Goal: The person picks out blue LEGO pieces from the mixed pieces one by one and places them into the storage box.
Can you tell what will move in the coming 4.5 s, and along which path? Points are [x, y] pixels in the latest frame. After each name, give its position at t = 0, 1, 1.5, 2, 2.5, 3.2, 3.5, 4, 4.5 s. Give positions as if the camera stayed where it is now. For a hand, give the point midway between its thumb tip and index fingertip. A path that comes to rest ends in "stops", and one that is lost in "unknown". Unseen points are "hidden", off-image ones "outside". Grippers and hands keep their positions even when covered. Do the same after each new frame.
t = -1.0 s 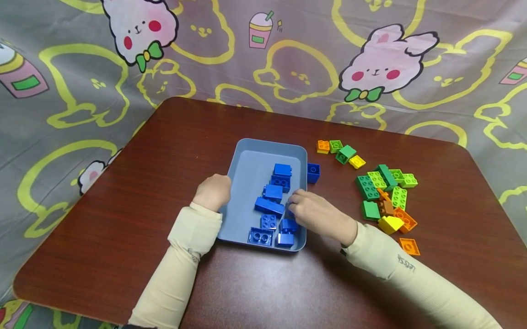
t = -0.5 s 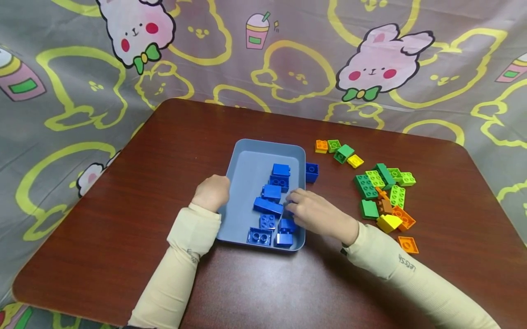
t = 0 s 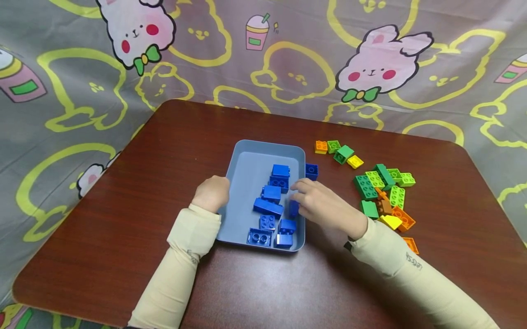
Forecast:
right hand: [292, 204] [304, 192] [309, 185] [312, 179] [312, 174] [309, 174] [310, 173] [313, 174] [314, 174]

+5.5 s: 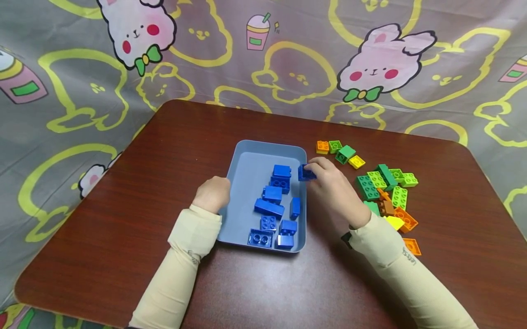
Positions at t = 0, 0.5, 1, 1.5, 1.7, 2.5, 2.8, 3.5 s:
dark blue square LEGO brick: [306, 173] [299, 176] [298, 178] [298, 180] [297, 180] [296, 183] stops
right hand: [306, 177] [300, 180] [298, 182] [297, 183] stops

